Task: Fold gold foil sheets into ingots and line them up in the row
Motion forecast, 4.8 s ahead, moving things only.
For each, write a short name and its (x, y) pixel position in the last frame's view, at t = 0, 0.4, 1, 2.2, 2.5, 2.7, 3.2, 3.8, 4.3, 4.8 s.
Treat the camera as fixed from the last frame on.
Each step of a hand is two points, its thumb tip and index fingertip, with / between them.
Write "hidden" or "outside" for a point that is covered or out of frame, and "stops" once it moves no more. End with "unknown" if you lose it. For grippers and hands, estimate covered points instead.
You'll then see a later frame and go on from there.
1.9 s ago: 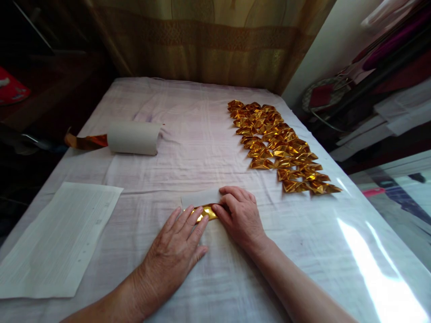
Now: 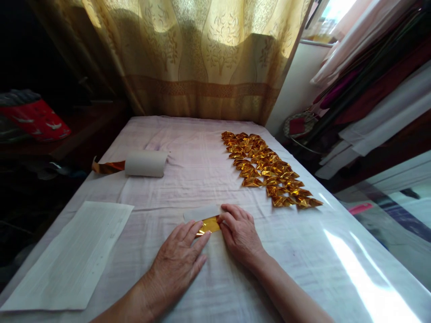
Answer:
gold foil sheet with grey backing: (204, 222) (203, 223) (199, 222) (199, 217) (199, 214) (199, 215) (198, 213) stops
left hand: (205, 255)/(208, 235) (193, 259)/(198, 239) (190, 262)/(195, 239) (196, 235)/(198, 230) (195, 231)/(195, 229) (194, 233)/(194, 228) (190, 224)/(188, 227) (190, 222)/(187, 226) stops
right hand: (224, 223)/(218, 222) (224, 223)/(218, 223) (198, 259)/(191, 231) (209, 230)/(204, 213) (199, 231)/(196, 227) (199, 227)/(197, 228) (200, 221)/(200, 226) (199, 219)/(201, 224) (199, 219)/(200, 223) (196, 221)/(199, 222)

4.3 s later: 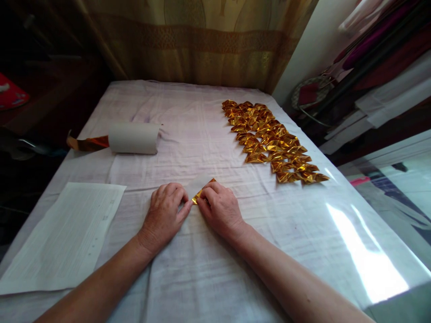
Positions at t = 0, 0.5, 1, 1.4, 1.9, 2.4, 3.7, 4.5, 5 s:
left hand: (190, 201)/(186, 203) (189, 201)/(186, 202) (186, 201)/(185, 203) (194, 213)/(203, 204) (192, 207)/(194, 199) (189, 204)/(191, 201) (191, 216)/(204, 205) (191, 216)/(200, 204) (190, 221)/(198, 209)
right hand: (199, 197)/(201, 201) (196, 200)/(199, 200) (204, 200)/(203, 203) (203, 200)/(202, 203) (217, 199)/(204, 194) (207, 204)/(198, 199) (204, 200)/(208, 205) (205, 200)/(206, 201) (208, 198)/(205, 200)

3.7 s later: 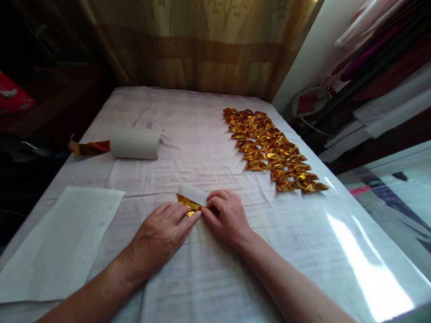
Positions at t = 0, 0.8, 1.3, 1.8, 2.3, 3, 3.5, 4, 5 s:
gold foil sheet with grey backing: (193, 201) (191, 200) (192, 200) (192, 200) (191, 203) (192, 208) (194, 211) (192, 206) (190, 206)
left hand: (189, 223)/(202, 212) (189, 223)/(199, 211) (188, 228)/(196, 216) (188, 227)/(197, 217) (182, 214)/(187, 208) (184, 216)/(186, 208) (186, 218)/(187, 213) (182, 210)/(184, 206) (183, 206)/(181, 209)
right hand: (203, 207)/(207, 212) (204, 206)/(205, 208) (207, 205)/(204, 206) (202, 204)/(203, 204) (200, 217)/(196, 210) (198, 217)/(199, 211) (203, 211)/(201, 210) (201, 202)/(203, 204) (193, 224)/(192, 198)

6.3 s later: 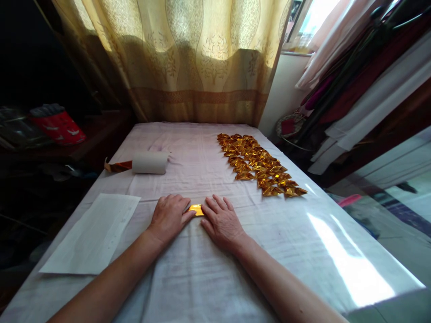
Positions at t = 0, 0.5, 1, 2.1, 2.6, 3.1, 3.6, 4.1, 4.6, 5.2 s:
gold foil sheet with grey backing: (197, 210) (201, 213) (206, 209) (194, 209) (194, 210) (195, 211) (194, 210) (194, 212) (199, 207) (192, 210)
left hand: (193, 212)/(188, 210) (195, 212)/(196, 208) (199, 215)/(207, 213) (193, 221)/(194, 219) (195, 222)/(193, 218) (194, 220)/(193, 218) (192, 221)/(191, 219) (192, 221)/(191, 220) (188, 215)/(193, 213) (184, 214)/(188, 212)
right hand: (202, 220)/(200, 206) (205, 220)/(205, 212) (208, 215)/(206, 215) (199, 222)/(198, 224) (198, 217)/(199, 219) (197, 219)/(199, 215) (203, 211)/(198, 215) (207, 211)/(200, 213) (215, 210)/(204, 200) (202, 217)/(198, 218)

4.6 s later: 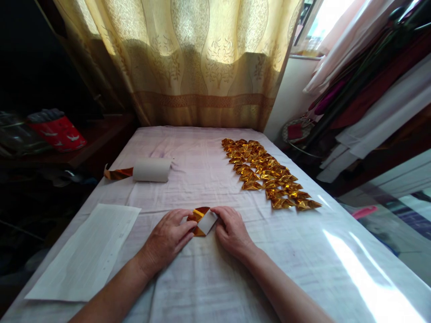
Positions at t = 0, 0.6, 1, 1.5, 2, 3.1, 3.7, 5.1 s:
right hand: (221, 225)/(209, 212) (207, 232)/(202, 234) (207, 231)/(205, 233) (205, 228)/(203, 228) (204, 230)/(204, 228) (205, 237)/(200, 227) (204, 237)/(201, 226) (203, 235)/(200, 223)

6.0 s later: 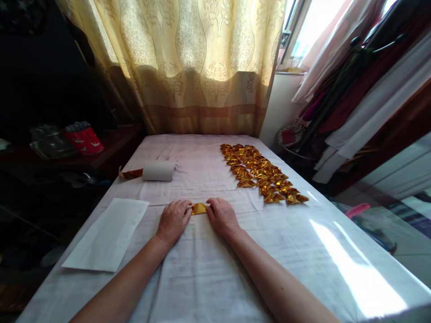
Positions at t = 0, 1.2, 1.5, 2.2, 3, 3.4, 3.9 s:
left hand: (189, 210)/(192, 207) (199, 219)/(202, 207) (199, 226)/(203, 210) (197, 225)/(202, 208) (189, 229)/(194, 210) (189, 215)/(193, 210) (195, 211)/(197, 209)
right hand: (208, 207)/(206, 204) (201, 220)/(202, 204) unknown

